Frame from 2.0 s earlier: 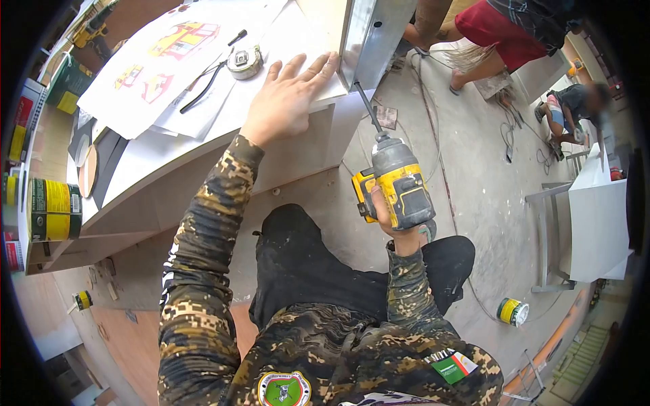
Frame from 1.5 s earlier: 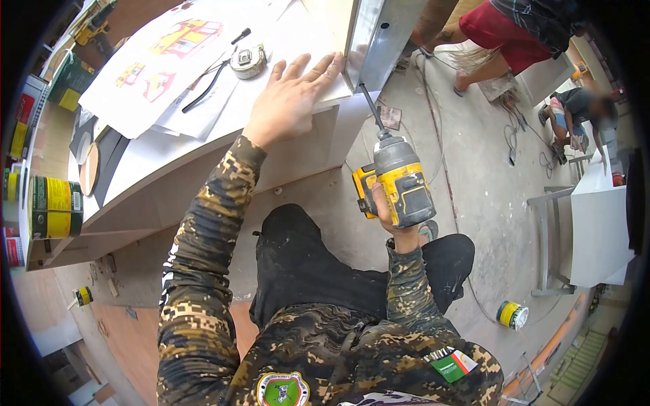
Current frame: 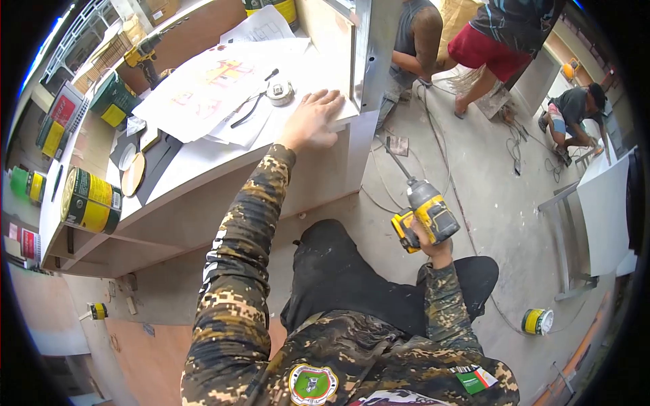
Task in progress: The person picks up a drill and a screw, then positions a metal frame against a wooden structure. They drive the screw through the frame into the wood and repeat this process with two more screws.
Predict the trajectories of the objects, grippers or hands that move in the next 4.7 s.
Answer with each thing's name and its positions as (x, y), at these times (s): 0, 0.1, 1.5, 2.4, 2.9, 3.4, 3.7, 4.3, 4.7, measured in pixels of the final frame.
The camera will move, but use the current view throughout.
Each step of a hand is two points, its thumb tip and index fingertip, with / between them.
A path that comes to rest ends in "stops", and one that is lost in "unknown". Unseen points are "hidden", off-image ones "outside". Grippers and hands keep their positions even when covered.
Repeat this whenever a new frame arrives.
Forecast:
yellow and grey cordless impact driver: (429, 213) (433, 219) (431, 241) (454, 232) (462, 246) (465, 251) (459, 255) (459, 261) (446, 253)
small dark screw: hidden hidden hidden hidden hidden hidden (373, 184) (383, 184) (391, 185)
left hand: (326, 126)/(341, 95) (328, 122)/(338, 99) (390, 75)/(340, 53) (377, 101)/(342, 84) (370, 101)/(337, 85) (368, 115)/(356, 93) (381, 194)/(379, 193) (364, 194)/(360, 194) (390, 185)/(391, 188)
right hand: (410, 224)/(413, 217) (416, 230)/(420, 223) (420, 249)/(426, 242) (450, 232)/(451, 224) (448, 241)/(451, 232) (443, 250)/(444, 245) (440, 246)/(444, 237) (422, 237)/(426, 231) (432, 247)/(432, 242)

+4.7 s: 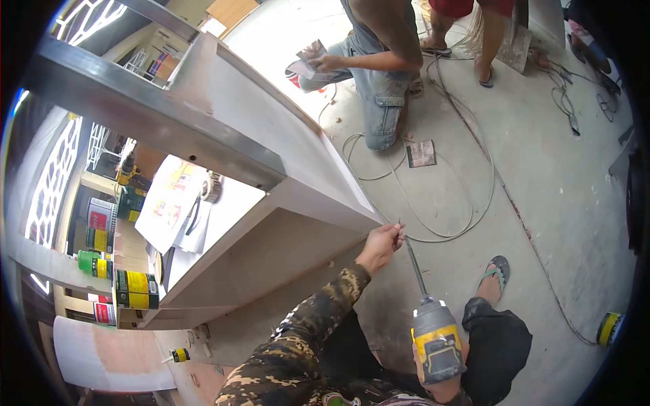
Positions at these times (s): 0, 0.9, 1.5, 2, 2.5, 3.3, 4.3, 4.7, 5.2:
yellow and grey cordless impact driver: (437, 342) (399, 346) (353, 317) (301, 346) (280, 328) (269, 303) (269, 294) (294, 316) (265, 359)
small dark screw: (399, 223) (282, 237) (210, 188) (206, 165) (204, 154) (204, 151) (205, 149) hidden hidden
left hand: (398, 225)/(401, 227) (268, 229)/(278, 220) (198, 182)/(210, 175) (197, 169)/(213, 159) (197, 164)/(221, 143) (197, 155)/(216, 131) (197, 160)/(219, 133) outside/(205, 366) (268, 377)/(253, 356)
right hand: (409, 339)/(421, 324) (373, 350)/(380, 335) (327, 322)/(326, 305) (283, 349)/(280, 339) (263, 338)/(264, 317) (256, 320)/(253, 290) (258, 312)/(253, 285) (260, 313)/(259, 286) (252, 324)/(258, 291)

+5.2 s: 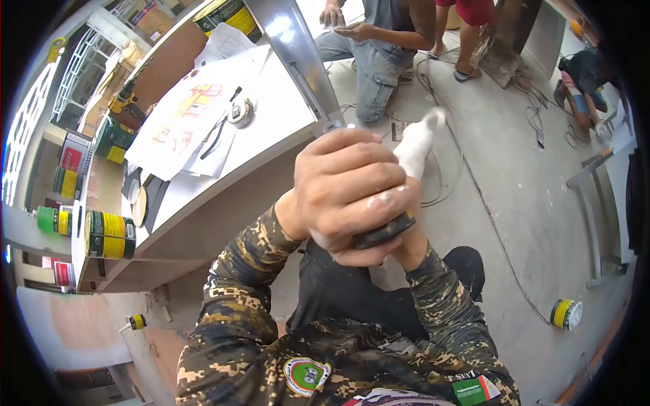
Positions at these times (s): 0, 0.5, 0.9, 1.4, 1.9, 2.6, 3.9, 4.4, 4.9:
yellow and grey cordless impact driver: (378, 225) (369, 188) (365, 178) (370, 175) (363, 180) (362, 188) (357, 183) (354, 178) (351, 176)
left hand: (396, 231)/(409, 193) (424, 231)/(378, 134) (402, 166)/(319, 158) (396, 177)/(316, 156) (389, 187)/(314, 164) (383, 187)/(313, 161) (375, 180)/(307, 161) (374, 178)/(306, 159) (372, 170)/(307, 155)
right hand: (350, 204)/(356, 175) (361, 189)/(356, 150) (362, 195)/(358, 157) (365, 195)/(364, 153) (361, 205)/(361, 172) (359, 211)/(359, 185) (362, 197)/(357, 174) (359, 196)/(356, 172) (356, 197)/(355, 172)

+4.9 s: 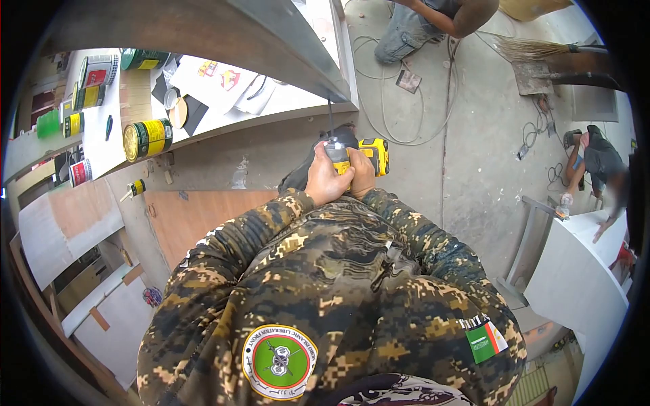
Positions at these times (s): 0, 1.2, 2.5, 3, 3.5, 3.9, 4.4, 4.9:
yellow and grey cordless impact driver: (343, 157) (344, 151) (344, 149) (344, 167) (398, 226) (395, 228) (290, 205) (171, 140)
left hand: (351, 167)/(324, 141) (351, 163)/(324, 137) (351, 160)/(324, 133) (338, 135)/(305, 108) (295, 8)/outside (313, 26)/(265, 7) (299, 202)/(285, 190) (177, 135)/(167, 134)
right hand: (343, 163)/(347, 149) (345, 157)/(347, 144) (347, 154)/(348, 140) (349, 166)/(351, 146) (396, 232)/(400, 216) (394, 239)/(398, 218) (322, 213)/(296, 185) (270, 56)/(301, 10)

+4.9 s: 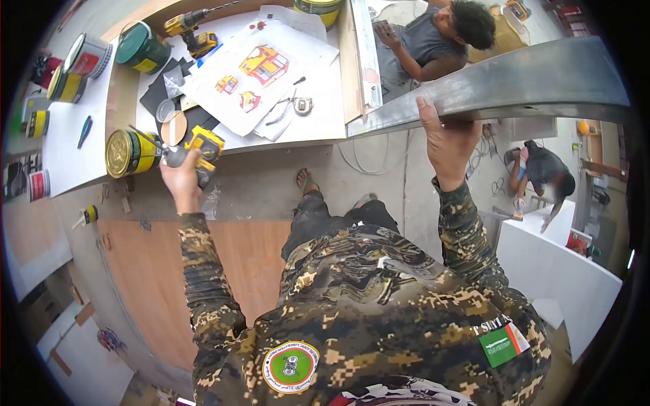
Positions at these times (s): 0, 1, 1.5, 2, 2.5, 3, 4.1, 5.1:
yellow and grey cordless impact driver: (191, 155) (192, 126) (188, 124) (166, 122) stops
left hand: (198, 150)/(181, 147) (195, 117)/(180, 116) (189, 113)/(180, 109) (261, 91)/(237, 76) (332, 147)/(318, 117) (292, 127)/(276, 114) (282, 143)/(271, 130) (279, 144)/(268, 132)
right hand: (418, 109)/(447, 89) (421, 112)/(458, 85) (418, 115)/(455, 85) (424, 133)/(449, 95) (342, 159)/(349, 124) (329, 182)/(328, 172) (339, 192)/(338, 179) (340, 198)/(339, 186)

